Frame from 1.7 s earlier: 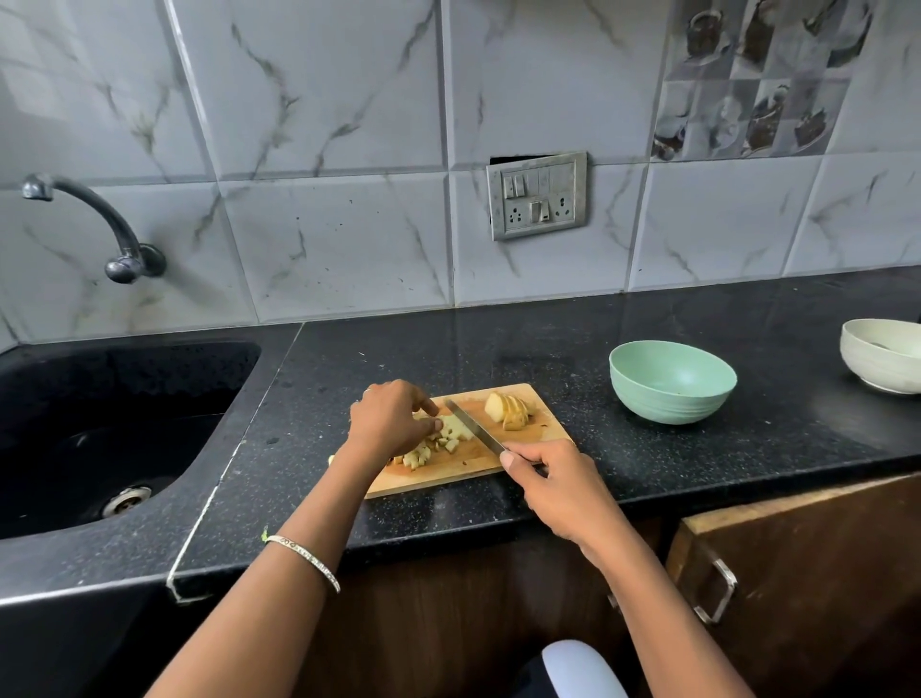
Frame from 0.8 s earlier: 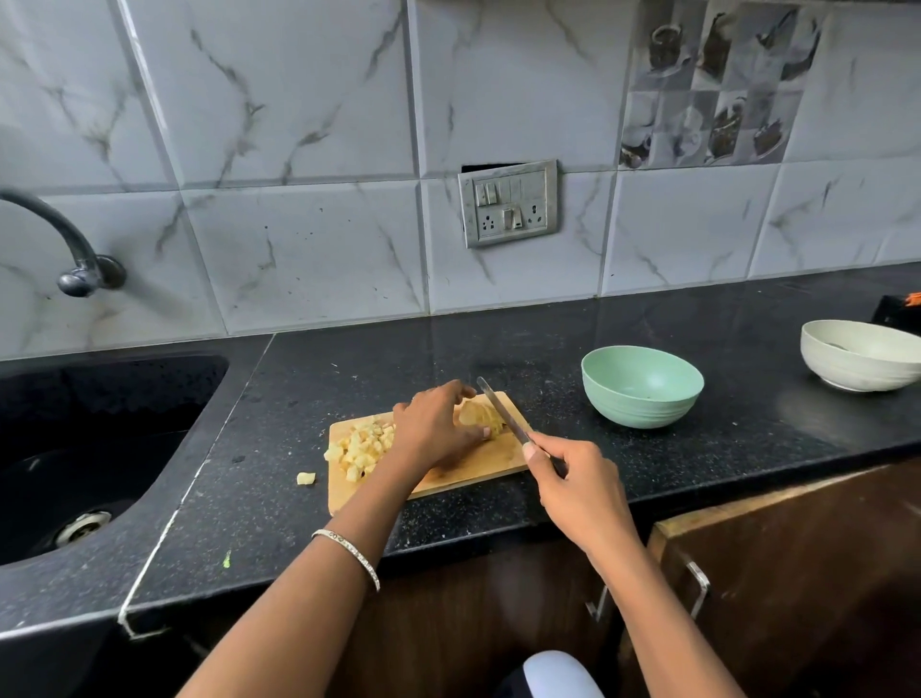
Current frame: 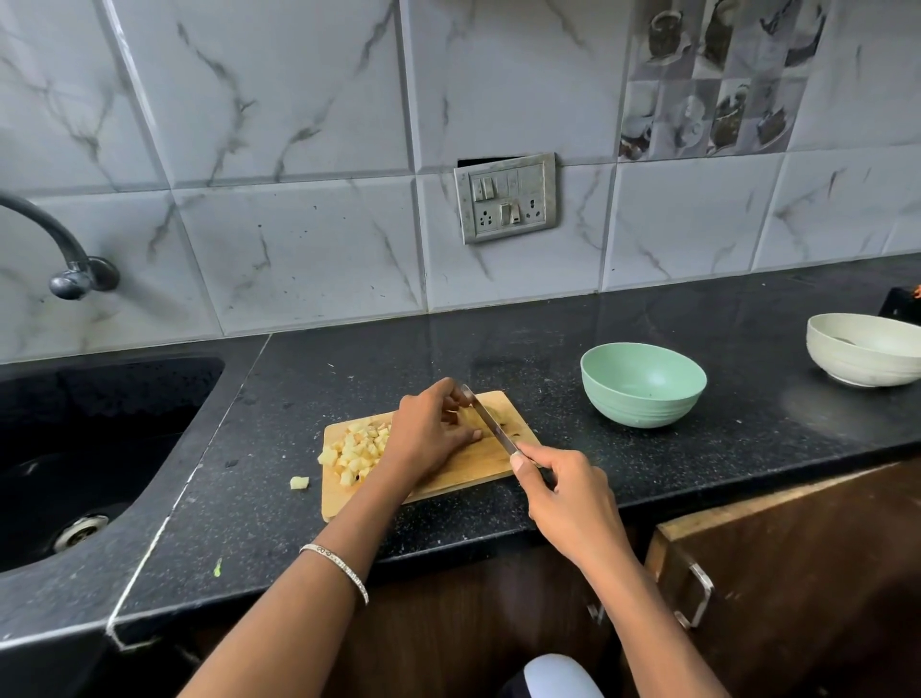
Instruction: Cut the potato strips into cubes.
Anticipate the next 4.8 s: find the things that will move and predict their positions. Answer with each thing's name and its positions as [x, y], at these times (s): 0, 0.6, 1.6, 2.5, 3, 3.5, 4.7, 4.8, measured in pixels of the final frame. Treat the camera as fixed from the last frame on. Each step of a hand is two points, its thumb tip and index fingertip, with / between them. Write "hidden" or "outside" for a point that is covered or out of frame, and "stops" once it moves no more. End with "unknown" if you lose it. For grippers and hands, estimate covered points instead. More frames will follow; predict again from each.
small kitchen knife: [499, 433] [505, 436] [503, 441] [500, 433] [502, 438] [501, 443] [492, 457] [490, 456]
left hand: [483, 434]/[466, 407] [486, 430]/[479, 403] [479, 431]/[461, 409] [481, 430]/[458, 412] [480, 434]/[463, 403] [468, 427]/[457, 388] [453, 442]/[440, 409] [453, 441]/[442, 410]
right hand: [515, 450]/[513, 439] [525, 454]/[522, 445] [525, 460]/[525, 443] [517, 447]/[517, 433] [521, 454]/[518, 437] [521, 461]/[518, 442] [508, 472]/[503, 460] [504, 474]/[499, 463]

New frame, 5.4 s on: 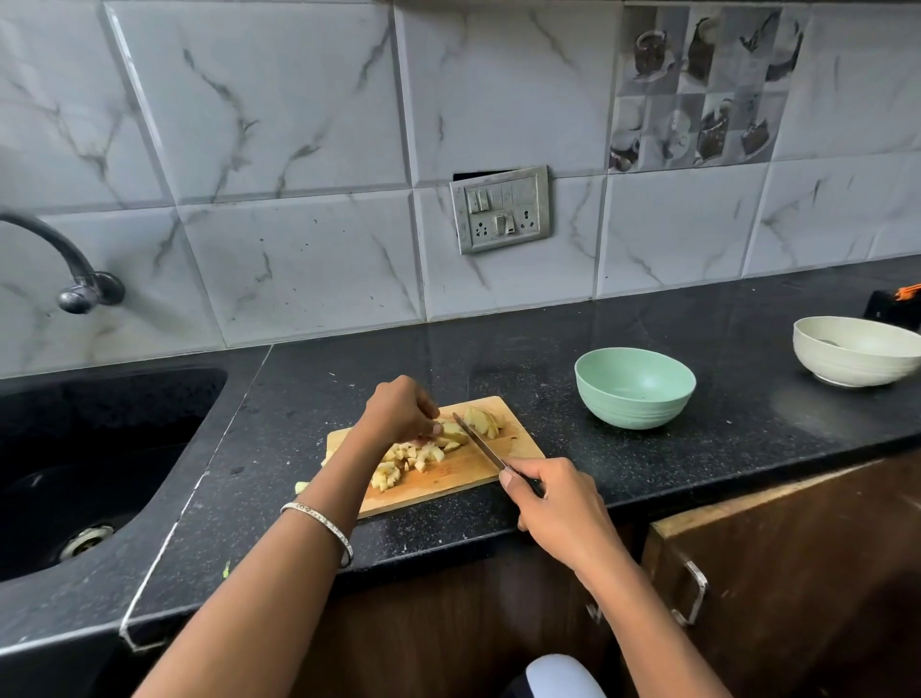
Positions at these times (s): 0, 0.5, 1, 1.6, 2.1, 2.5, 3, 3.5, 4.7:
left hand: [438, 432]/[433, 421] [444, 417]/[444, 420] [463, 430]/[449, 418] [460, 452]/[450, 416] [458, 446]/[442, 416] [455, 442]/[443, 411] [462, 449]/[444, 413] [459, 448]/[442, 419] [468, 441]/[451, 422]

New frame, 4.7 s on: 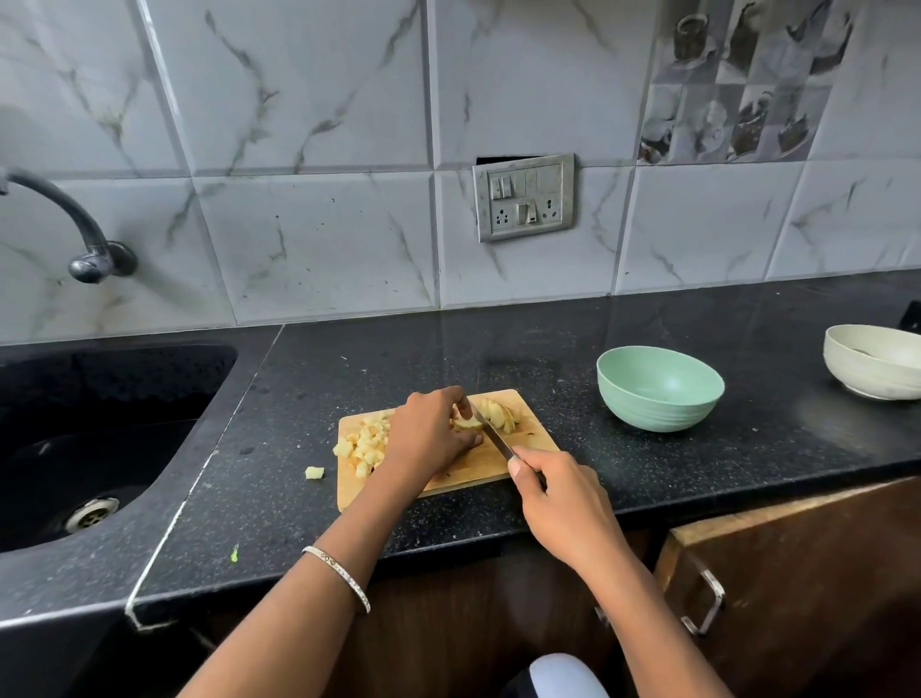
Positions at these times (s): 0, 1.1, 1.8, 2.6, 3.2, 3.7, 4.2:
small kitchen knife: [498, 440] [479, 425] [500, 456] [482, 438] [471, 436] [472, 442] [497, 433]
bunch of potato strips: [466, 422] [464, 425] [466, 427] [460, 427] [459, 424] [445, 420] [444, 425]
left hand: [484, 434]/[467, 414] [474, 434]/[464, 421] [474, 437]/[462, 424] [464, 436]/[458, 421] [457, 433]/[456, 420] [441, 429]/[447, 406] [429, 406]/[423, 401]
right hand: [519, 455]/[516, 455] [493, 439]/[489, 451] [521, 470]/[516, 458] [498, 453]/[495, 456] [478, 448]/[481, 443] [490, 459]/[485, 451] [513, 450]/[507, 442]

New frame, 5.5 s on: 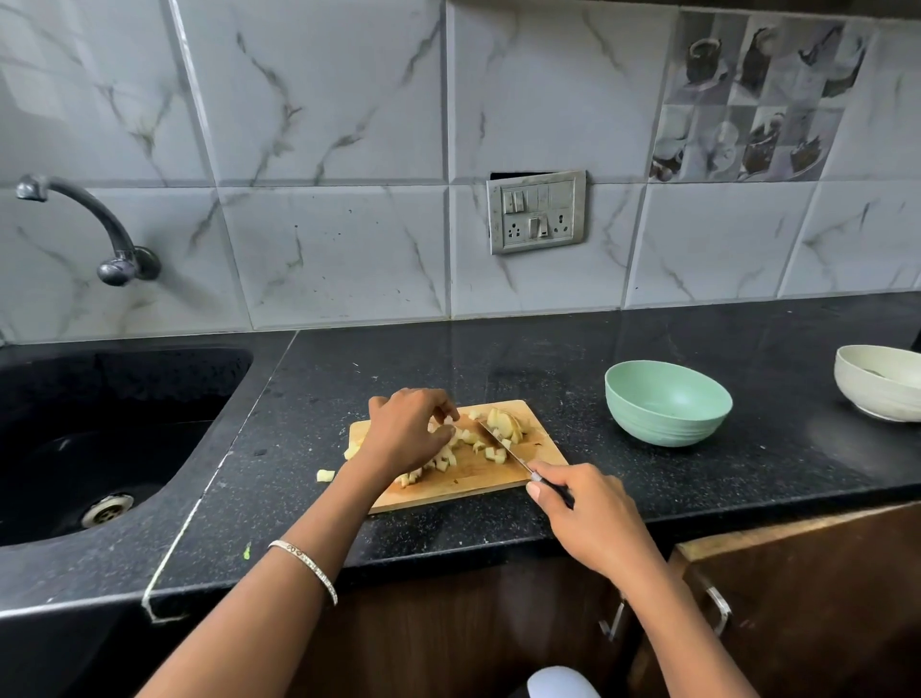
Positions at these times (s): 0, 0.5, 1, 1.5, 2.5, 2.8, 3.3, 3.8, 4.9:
small kitchen knife: [515, 458] [504, 448] [500, 462] [513, 459] [518, 458] [516, 459] [517, 445] [496, 463] [470, 451]
bunch of potato strips: [463, 435] [456, 440] [464, 448] [469, 446] [481, 446] [483, 447] [464, 440] [462, 442] hidden
left hand: [453, 421]/[457, 412] [472, 446]/[480, 433] [483, 455]/[463, 448] [486, 450]/[479, 444] [502, 440]/[492, 432] [498, 434]/[489, 434] [451, 427]/[454, 420] [462, 436]/[465, 427] [413, 415]/[436, 398]
right hand: [532, 482]/[526, 456] [521, 464]/[516, 447] [521, 482]/[514, 464] [541, 479]/[530, 463] [540, 478]/[532, 464] [539, 477]/[534, 483] [538, 464]/[531, 441] [514, 478]/[509, 463] [487, 469]/[484, 453]

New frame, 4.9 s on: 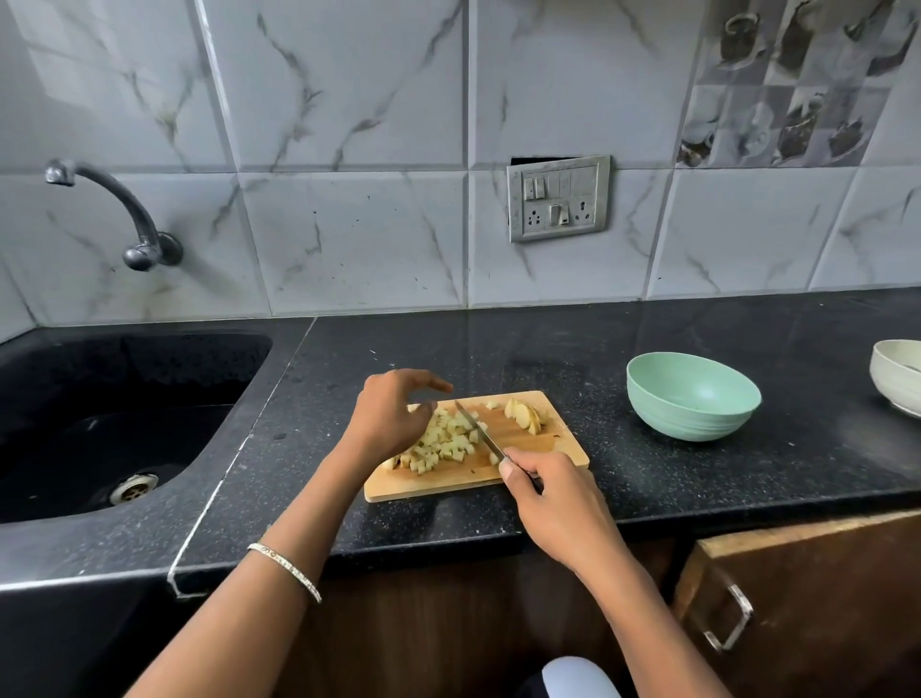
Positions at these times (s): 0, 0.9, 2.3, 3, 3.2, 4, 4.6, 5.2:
small kitchen knife: [488, 440] [527, 429] [545, 440] [519, 442] [543, 438] [539, 445] [516, 454] [507, 455]
pile of potato cubes: [437, 440] [442, 439] [387, 437] stops
left hand: [431, 403]/[454, 386] [440, 399]/[447, 398] [507, 433]/[513, 420] [465, 399]/[471, 393] [449, 394]/[450, 394] [488, 430]/[476, 424] stops
right hand: [505, 459]/[502, 443] [544, 443]/[537, 432] [567, 453]/[558, 440] [547, 463]/[535, 445] [565, 459]/[555, 443] [564, 467]/[554, 450] [539, 476]/[525, 450] [526, 472]/[515, 452]

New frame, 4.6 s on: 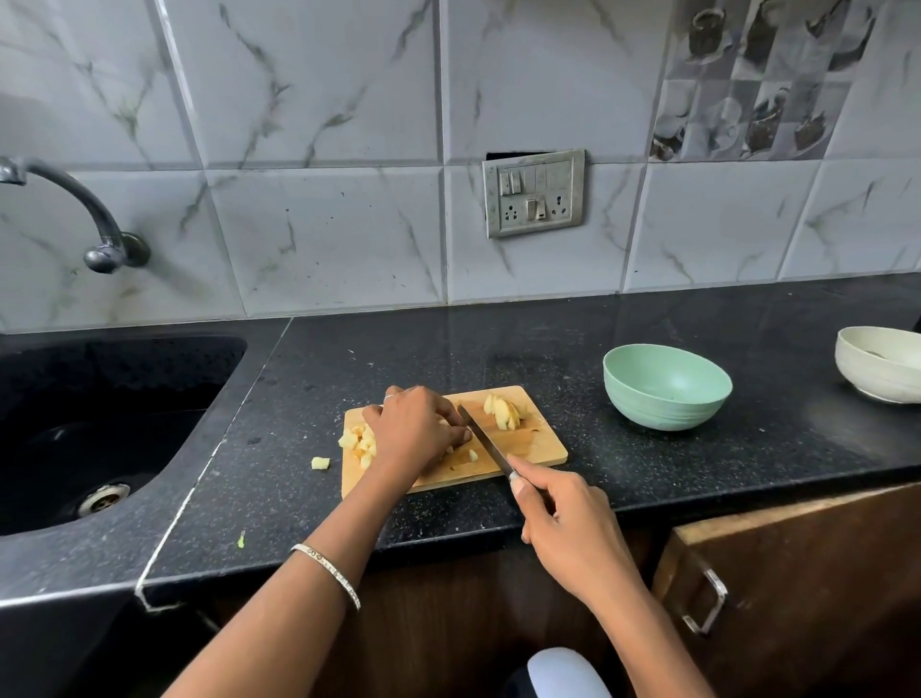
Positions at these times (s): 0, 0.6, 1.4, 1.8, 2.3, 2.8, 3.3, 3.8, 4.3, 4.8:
small kitchen knife: [494, 450] [486, 451] [513, 440] [505, 444] [494, 446] [487, 444] [502, 438] [460, 448] [523, 427] [530, 431]
pile of potato cubes: [360, 442] [360, 442] [360, 442] [360, 442] [360, 442] [360, 442] [422, 445] [420, 448] [383, 437] [383, 437]
left hand: [470, 424]/[459, 420] [468, 421]/[459, 423] [474, 427]/[477, 414] [472, 425]/[464, 410] [467, 419]/[464, 413] [468, 417]/[466, 413] [444, 409]/[439, 413] [434, 412]/[433, 414] [480, 398]/[479, 399] [488, 414]/[477, 424]
right hand: [517, 471]/[503, 446] [505, 468]/[494, 448] [538, 460]/[525, 439] [531, 463]/[520, 443] [520, 466]/[509, 446] [511, 467]/[502, 469] [527, 463]/[517, 440] [481, 467]/[475, 447] [547, 448]/[536, 426] [555, 454]/[543, 433]

